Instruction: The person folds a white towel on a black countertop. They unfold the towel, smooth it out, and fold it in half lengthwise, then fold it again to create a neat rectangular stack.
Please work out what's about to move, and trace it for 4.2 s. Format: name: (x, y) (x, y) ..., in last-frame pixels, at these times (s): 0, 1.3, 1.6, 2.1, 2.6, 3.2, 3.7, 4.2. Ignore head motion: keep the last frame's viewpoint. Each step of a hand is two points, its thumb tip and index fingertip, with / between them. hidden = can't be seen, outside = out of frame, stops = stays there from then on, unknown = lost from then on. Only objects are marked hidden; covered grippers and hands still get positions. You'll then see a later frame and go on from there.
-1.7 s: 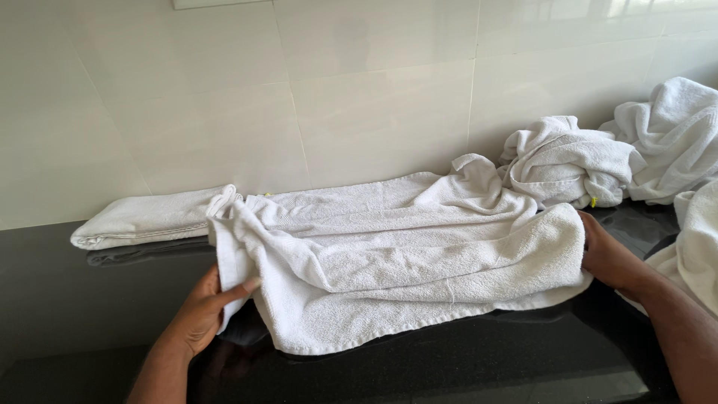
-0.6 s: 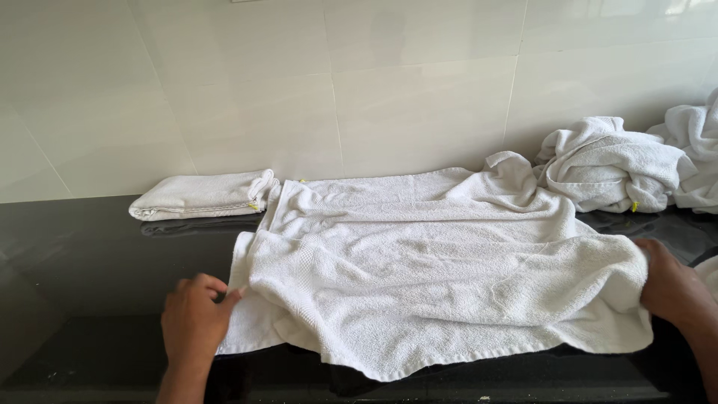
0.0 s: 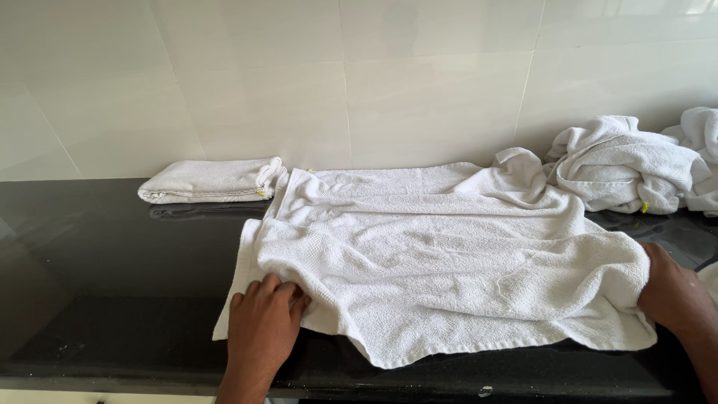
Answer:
large white terry towel: (432, 256) (431, 251) (432, 230) (424, 231) (414, 235) (421, 194) (391, 208) (400, 231)
left hand: (307, 305)/(295, 300) (228, 299)/(221, 307) (206, 246)/(195, 246) (219, 255)/(224, 232) (214, 245)/(203, 257) (180, 155)/(155, 138) (195, 97)/(213, 97) (236, 170)/(248, 170)
right hand: (620, 283)/(638, 251) (627, 281)/(632, 256) (671, 194)/(666, 197) (616, 244)/(621, 204) (637, 215)/(656, 216) outside (687, 63)/(674, 70) (538, 301)/(515, 284)

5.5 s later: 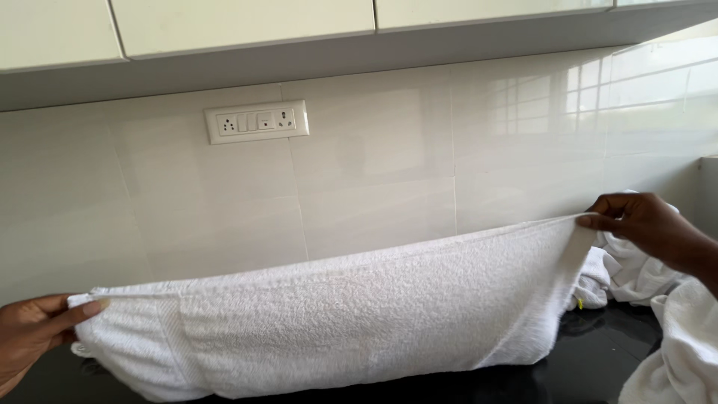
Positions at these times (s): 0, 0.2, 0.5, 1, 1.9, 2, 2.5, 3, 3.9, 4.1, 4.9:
large white terry towel: (348, 320) (339, 277) (341, 237) (342, 168) (371, 167) (373, 158) (370, 79) (367, 174) (367, 264) (363, 280) (372, 307)
left hand: (96, 303)/(101, 314) (83, 244)/(82, 251) (28, 147)/outside outside (148, 109)/(121, 43) (155, 96)/(112, 18) outside (189, 139)/(161, 74) (273, 278)/(264, 246) (273, 290)/(266, 265) (332, 288)/(317, 284)
right hand: (580, 220)/(590, 228) (574, 159)/(584, 168) (585, 90)/(596, 79) outside (551, 52)/outside (557, 41)/outside outside (533, 70)/outside (451, 238)/(456, 201) (448, 259)/(451, 228) (402, 275)/(416, 264)

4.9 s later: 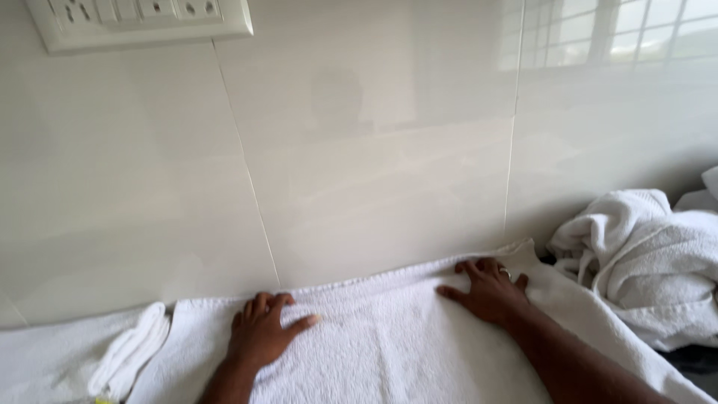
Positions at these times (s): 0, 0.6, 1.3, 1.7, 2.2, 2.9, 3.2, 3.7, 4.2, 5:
large white terry towel: (387, 348) (388, 382) outside outside outside outside outside outside outside outside
left hand: (314, 317)/(289, 302) (276, 323)/(243, 304) outside outside unknown
right hand: (439, 291)/(460, 267) (482, 277)/(512, 248) outside/(577, 371) outside outside outside outside outside outside outside

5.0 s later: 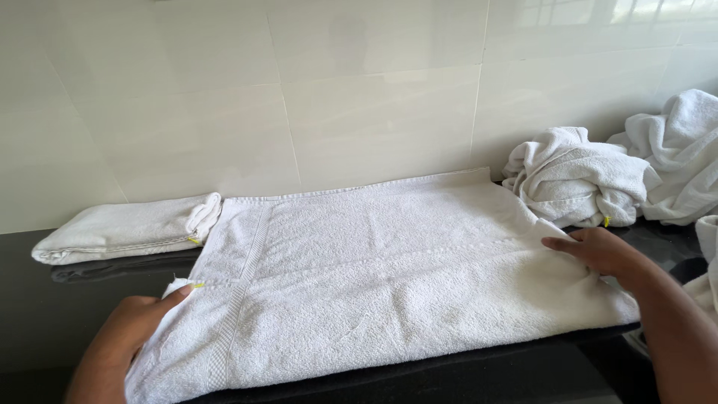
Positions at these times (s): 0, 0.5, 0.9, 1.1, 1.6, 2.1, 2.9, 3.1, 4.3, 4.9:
large white terry towel: (376, 275) (374, 273) (370, 277) (366, 283) (367, 283) (370, 281) (374, 283) (372, 283) (371, 291) (377, 297)
left hand: (185, 294)/(172, 320) (176, 304)/(157, 331) (144, 329)/(144, 342) (141, 340)/(137, 345) (141, 352)/(126, 339) (127, 345)/(115, 330) (134, 348)/(114, 344) (140, 349)/(109, 343) unknown
right hand: (548, 244)/(565, 252) (565, 255)/(578, 255) (585, 261)/(597, 254) (589, 273)/(615, 273) (607, 277)/(621, 271) (601, 271)/(621, 262) (606, 275)/(625, 273) (603, 277)/(622, 272) (618, 317)/(646, 305) (588, 286)/(606, 291)

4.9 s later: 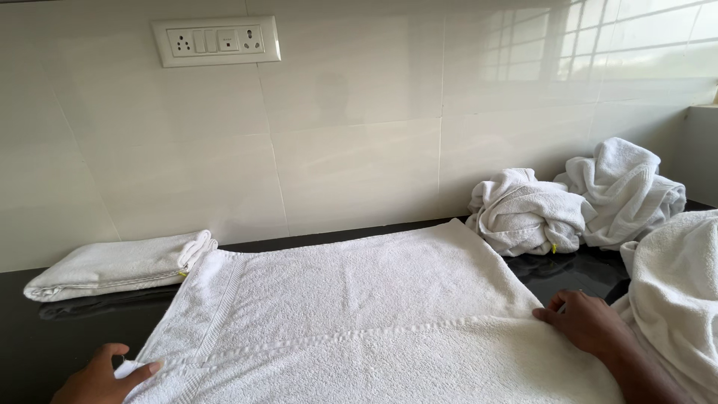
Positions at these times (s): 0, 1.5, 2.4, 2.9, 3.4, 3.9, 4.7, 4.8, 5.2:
large white terry towel: (353, 329) (351, 329) (352, 328) (348, 334) (355, 334) (356, 334) (354, 352) (350, 353) (341, 331)
left hand: (158, 361)/(120, 350) (183, 379)/(159, 381) (157, 348)/(151, 351) (216, 366)/(209, 344) outside/(302, 362) (251, 398)/(209, 364) outside outside (255, 301)/(255, 291)
right hand: (536, 313)/(553, 317) (526, 301)/(541, 301) (529, 292)/(545, 296) (495, 306)/(509, 289) (361, 392)/(363, 348) (382, 391)/(389, 335) (453, 400)/(455, 341) (455, 390)/(455, 334) (399, 271)/(398, 257)

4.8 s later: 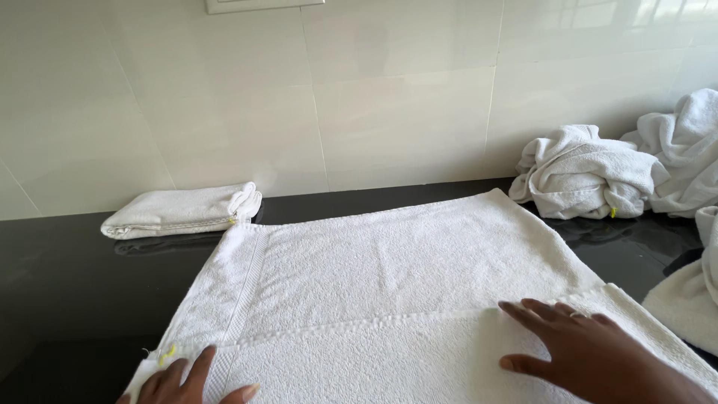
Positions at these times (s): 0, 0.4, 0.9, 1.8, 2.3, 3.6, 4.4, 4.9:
large white terry towel: (387, 312) (379, 289) (382, 260) (386, 245) (382, 249) (384, 256) (385, 253) (380, 257)
left hand: (248, 379)/(216, 345) (294, 255)/(293, 245) (322, 237)/(301, 221) (292, 226)/(290, 222) (318, 218)/(315, 219) (310, 225)/(274, 215) (288, 223)/(268, 213) (290, 220)/(264, 208)
right hand: (501, 358)/(501, 302) (442, 233)/(442, 219) (434, 217)/(441, 196) (449, 203)/(449, 192) (432, 214)/(449, 194) (447, 202)/(458, 188) (482, 190)/(499, 179) (439, 205)/(449, 188)

